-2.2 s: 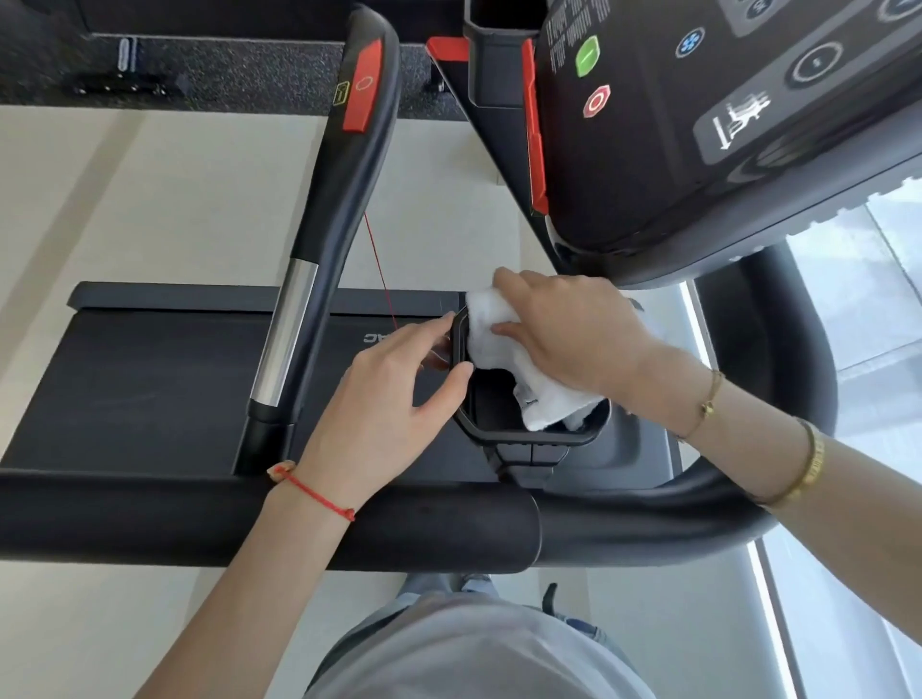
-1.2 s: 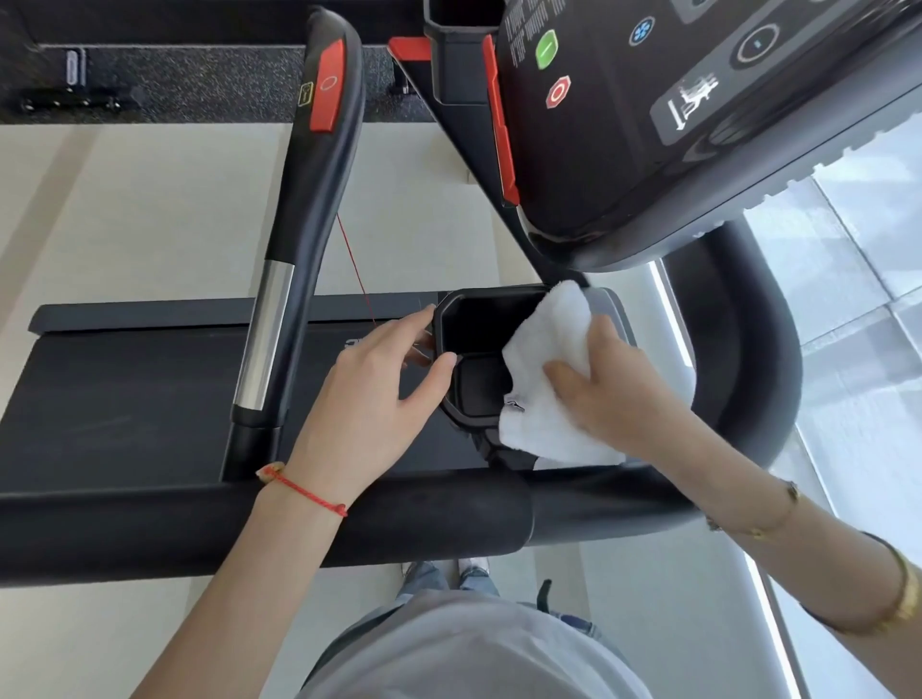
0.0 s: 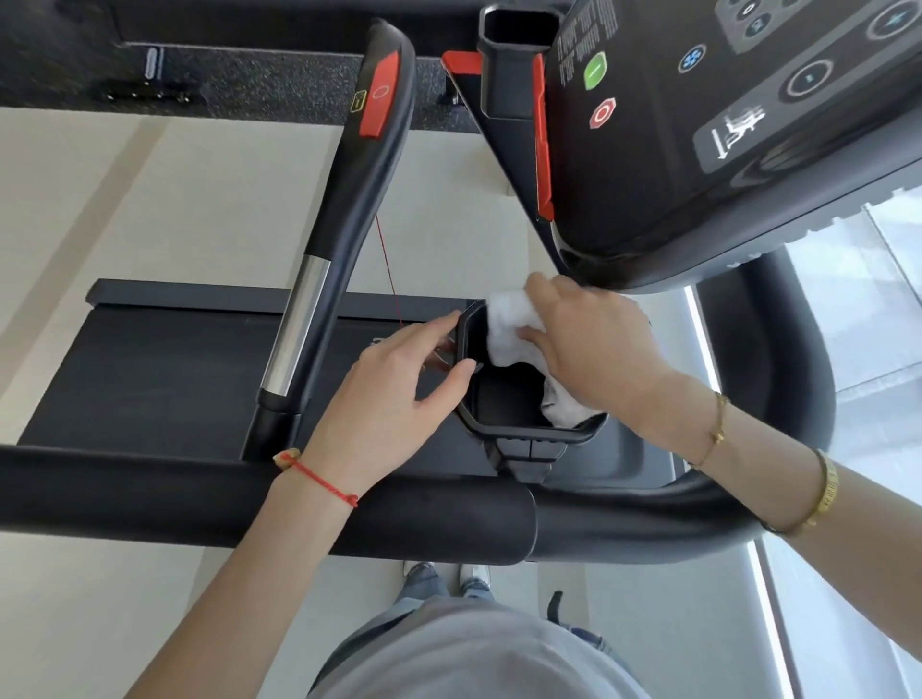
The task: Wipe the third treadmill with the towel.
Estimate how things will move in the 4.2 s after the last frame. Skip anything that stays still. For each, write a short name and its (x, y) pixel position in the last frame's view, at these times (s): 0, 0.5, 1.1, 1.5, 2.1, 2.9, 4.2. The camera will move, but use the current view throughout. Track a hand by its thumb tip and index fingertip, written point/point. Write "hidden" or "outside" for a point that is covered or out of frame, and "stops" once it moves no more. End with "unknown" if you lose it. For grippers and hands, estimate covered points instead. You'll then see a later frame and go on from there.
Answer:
white towel: (533, 353) (548, 357) (608, 403) (543, 402) (546, 412) (560, 408) (565, 333)
left hand: (470, 358)/(467, 310) (468, 362)/(463, 311) (462, 363)/(463, 306) (446, 346)/(462, 303) (445, 349)/(462, 308) (447, 356)/(469, 307) (471, 368)/(476, 313)
right hand: (517, 319)/(539, 286) (540, 330)/(545, 290) (593, 395)/(600, 354) (485, 430)/(494, 412) (473, 439)/(496, 421) (500, 448)/(526, 424) (555, 348)/(582, 287)

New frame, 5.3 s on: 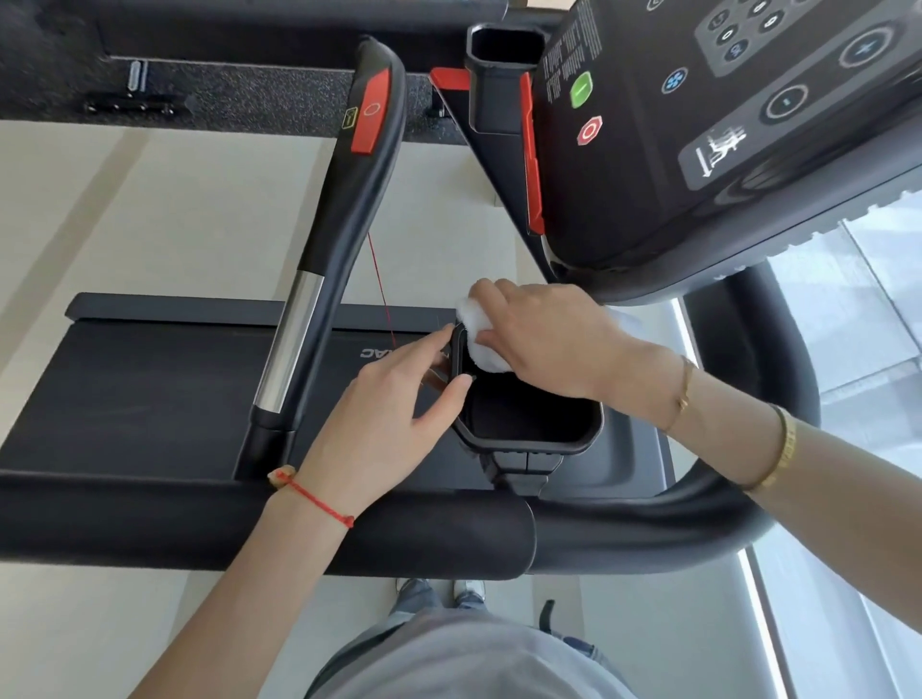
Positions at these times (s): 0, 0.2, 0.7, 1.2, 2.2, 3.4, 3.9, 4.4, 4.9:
white towel: (493, 334) (497, 334) (554, 352) (566, 354) (555, 375) (534, 307) (532, 311) (568, 348) (579, 390)
right hand: (480, 328)/(495, 300) (489, 331)/(499, 295) (550, 357)/(573, 292) (554, 339)/(579, 327) (495, 409)/(479, 348) (479, 351)/(472, 279) (478, 333)/(507, 306) (552, 354)/(573, 313) (561, 378)/(601, 393)

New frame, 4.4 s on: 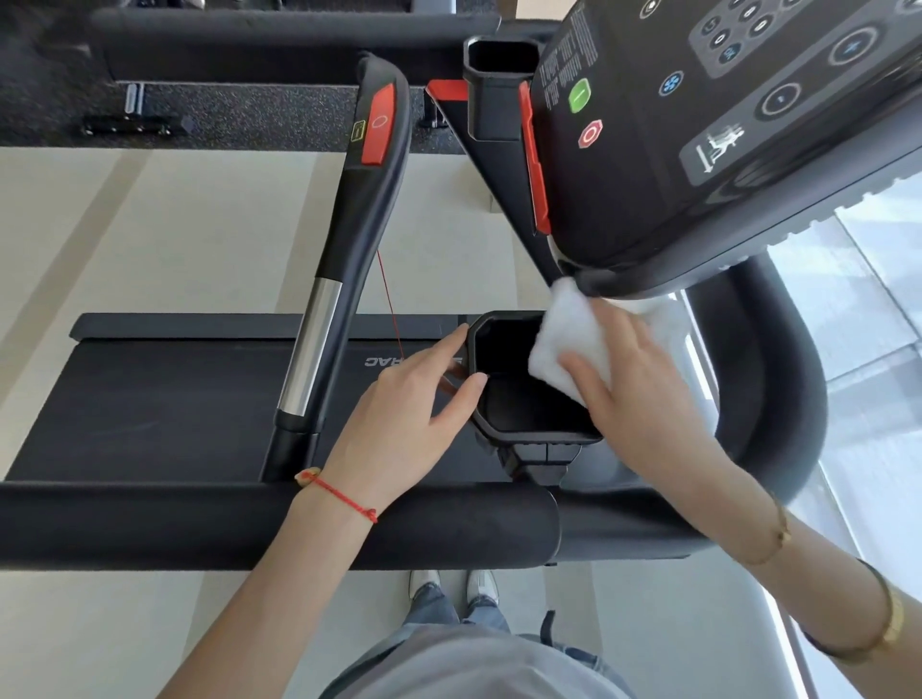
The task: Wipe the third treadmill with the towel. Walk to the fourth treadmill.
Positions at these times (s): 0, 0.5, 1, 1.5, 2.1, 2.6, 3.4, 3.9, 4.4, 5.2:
white towel: (579, 343) (591, 383) (598, 393) (535, 413) (516, 403) (499, 430) outside outside outside outside
left hand: (482, 374)/(470, 317) (479, 379)/(472, 323) (482, 379)/(474, 324) (426, 398)/(446, 344) (404, 401)/(413, 350) (360, 493)/(359, 433) outside outside outside outside
right hand: (565, 349)/(582, 310) (573, 373)/(613, 386) (594, 383)/(619, 398) (460, 451)/(469, 392) (470, 453)/(441, 365) (485, 456)/(444, 410) outside outside outside outside

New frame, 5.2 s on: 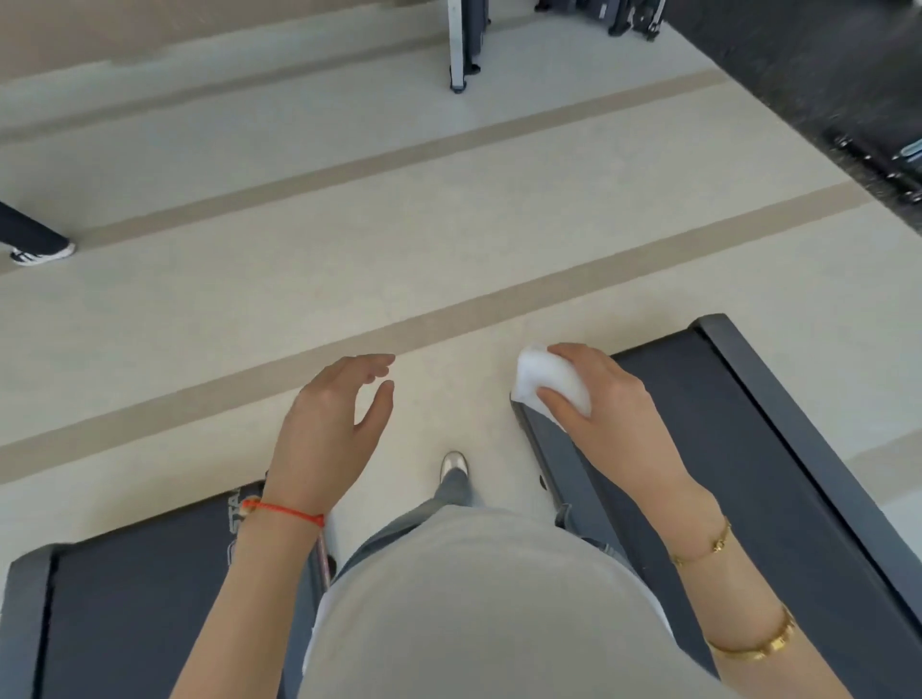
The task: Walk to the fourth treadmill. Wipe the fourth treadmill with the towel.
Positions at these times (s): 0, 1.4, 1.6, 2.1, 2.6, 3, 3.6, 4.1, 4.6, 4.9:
white towel: (552, 385) (748, 44) (798, 31) outside outside outside outside outside outside outside
left hand: (382, 388)/(391, 363) outside outside outside outside outside outside outside outside outside
right hand: (548, 388)/(551, 350) (745, 46)/(760, 36) (793, 32)/(809, 24) outside outside outside outside outside outside outside

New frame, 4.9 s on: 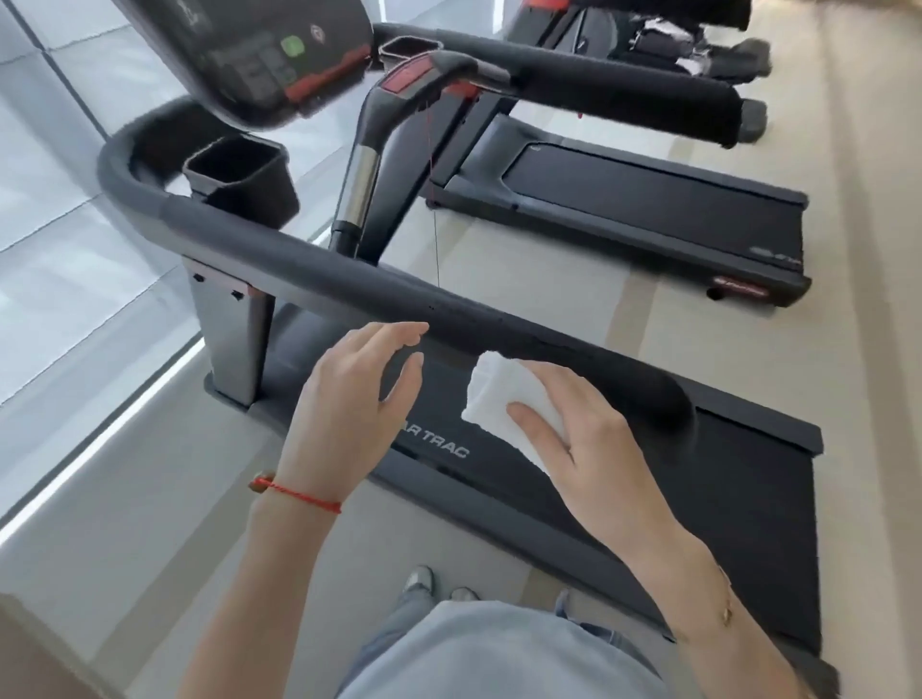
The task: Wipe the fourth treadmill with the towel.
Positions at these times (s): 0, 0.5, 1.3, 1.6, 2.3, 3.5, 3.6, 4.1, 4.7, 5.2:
white towel: (513, 404) (535, 365) (597, 357) (574, 347) (395, 287) (516, 337) (554, 353) (669, 387) (674, 402) (664, 393)
left hand: (413, 357)/(421, 329) (443, 314)/(459, 294) (422, 296)/(438, 282) (389, 281)/(406, 266) (301, 240)/(317, 243) (402, 274)/(413, 273) (433, 289)/(444, 288) (547, 328)/(552, 333) stops
right hand: (517, 406)/(514, 367) (555, 369)/(569, 331) (550, 334)/(557, 326) (505, 318)/(538, 335) (340, 261)/(384, 275) (478, 295)/(506, 318) (517, 312)/(543, 329) (690, 361)/(665, 388) (675, 394)/(672, 372) (645, 375)/(646, 367)

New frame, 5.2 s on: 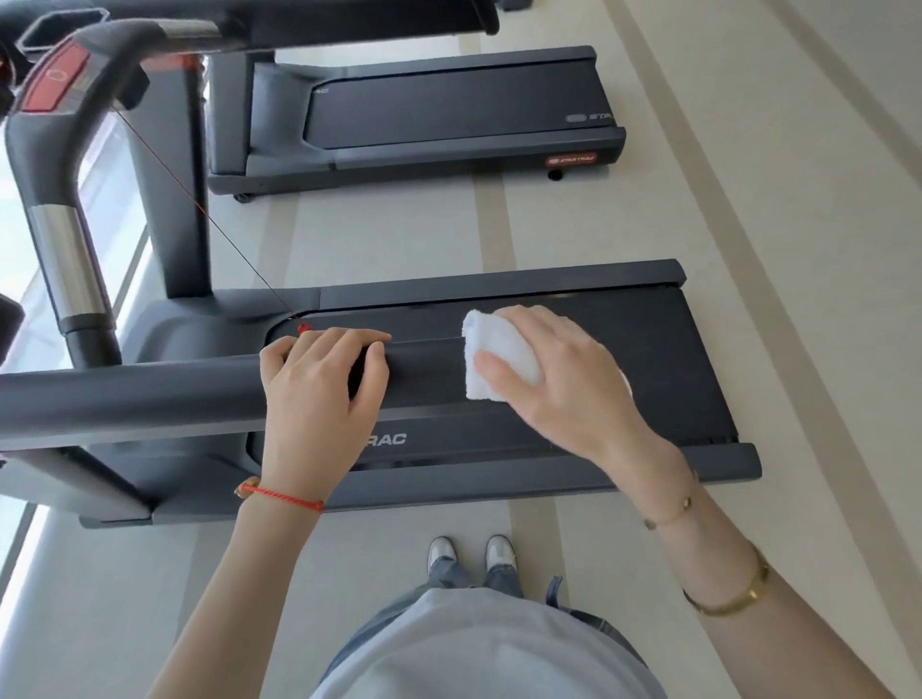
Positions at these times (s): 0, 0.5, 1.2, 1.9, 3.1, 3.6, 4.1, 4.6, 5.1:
white towel: (516, 356) (513, 355) (418, 350) (147, 367) outside outside outside (40, 389) (165, 367)
left hand: (367, 342)/(383, 346) (365, 341)/(382, 346) (247, 373)/(258, 351) outside outside outside outside outside (24, 370)/(60, 368)
right hand: (487, 351)/(490, 332) (465, 354)/(468, 337) (331, 383)/(373, 340) (41, 398)/(120, 350) outside outside outside outside/(26, 357) (74, 359)/(156, 357)

